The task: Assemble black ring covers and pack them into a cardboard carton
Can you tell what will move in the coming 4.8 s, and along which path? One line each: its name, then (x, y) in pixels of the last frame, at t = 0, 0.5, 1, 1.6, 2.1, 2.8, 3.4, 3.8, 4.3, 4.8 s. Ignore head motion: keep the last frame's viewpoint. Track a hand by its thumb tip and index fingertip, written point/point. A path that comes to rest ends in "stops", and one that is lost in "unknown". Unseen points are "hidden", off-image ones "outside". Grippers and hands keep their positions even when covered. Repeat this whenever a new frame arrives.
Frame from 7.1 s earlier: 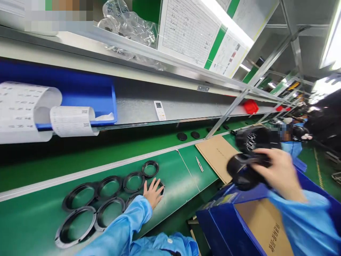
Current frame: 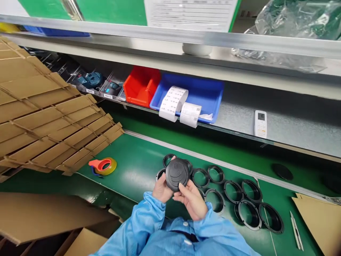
round black vent cover: (177, 174) (147, 179) (165, 186) (183, 190) (184, 197) (183, 201) (182, 197) (173, 207) (176, 191) (153, 185)
black plastic ring: (161, 176) (161, 176) (161, 176) (161, 176) (161, 176) (161, 176) (161, 176) (161, 176) (167, 179) (153, 184)
left hand: (165, 173)/(175, 161) (136, 168)/(152, 163) (154, 172)/(168, 173) (169, 175)/(186, 179) (168, 183)/(183, 180) (167, 185)/(184, 185) (166, 184)/(181, 185) (169, 193)/(177, 194) (162, 181)/(154, 180) (148, 184)/(147, 182)
right hand: (180, 184)/(179, 184) (162, 183)/(162, 177) (173, 183)/(167, 180) (201, 180)/(187, 177) (203, 183)/(190, 185) (205, 189)/(190, 186) (196, 199)/(184, 186) (173, 232)/(170, 191) (172, 205)/(176, 176) (151, 199)/(152, 174)

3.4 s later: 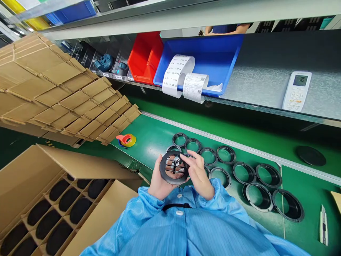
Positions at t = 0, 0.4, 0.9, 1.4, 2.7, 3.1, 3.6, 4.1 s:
round black vent cover: (175, 167) (172, 175) (180, 164) (161, 157) (157, 152) (159, 156) (167, 163) (162, 163)
black plastic ring: (172, 151) (172, 151) (175, 154) (163, 157) (155, 153) (158, 152) (162, 150) (162, 150)
left hand: (163, 155)/(177, 157) (169, 163)/(178, 166) (169, 155)/(164, 154) (158, 156)/(158, 155) (148, 153)/(152, 154) (150, 146)/(162, 142) (158, 151)/(171, 146) (154, 152)/(167, 148)
right hand: (188, 170)/(179, 158) (170, 193)/(171, 162) (175, 174)/(180, 152) (159, 167)/(161, 148) (156, 164)/(158, 142) (165, 155)/(162, 152) (180, 158)/(168, 157) (179, 155)/(167, 157)

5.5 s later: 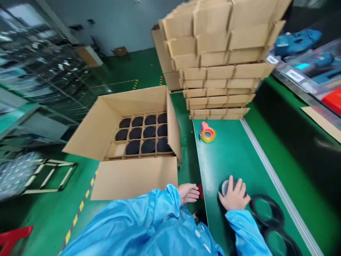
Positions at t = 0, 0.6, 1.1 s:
round black vent cover: (230, 189) (133, 169) (114, 151)
black plastic ring: (230, 191) (137, 169) (118, 152)
left hand: (197, 187)/(196, 192) (130, 169)/(130, 165) (111, 150)/(110, 146)
right hand: (220, 191)/(230, 179) (175, 206)/(177, 190) (157, 201)/(161, 195)

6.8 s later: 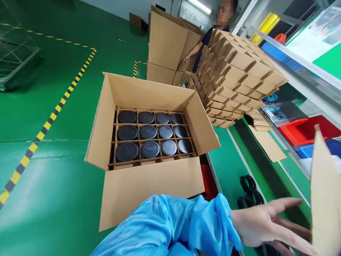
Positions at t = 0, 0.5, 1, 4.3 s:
printed cardboard sheet: hidden (244, 174) (202, 130) (151, 113)
cardboard carton: (152, 139) (152, 139) (152, 139) (152, 123)
left hand: outside/(310, 209) (225, 222)/(233, 172) (74, 134)/(89, 114) (151, 102)/(151, 104)

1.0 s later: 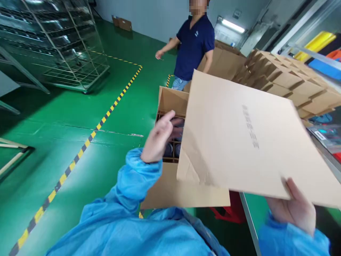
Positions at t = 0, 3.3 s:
printed cardboard sheet: (246, 139) (191, 119)
cardboard carton: (172, 146) (190, 127)
left hand: (171, 125)/(172, 114) (196, 110)/(193, 112)
right hand: (285, 191)/(303, 202) (200, 147)/(205, 141)

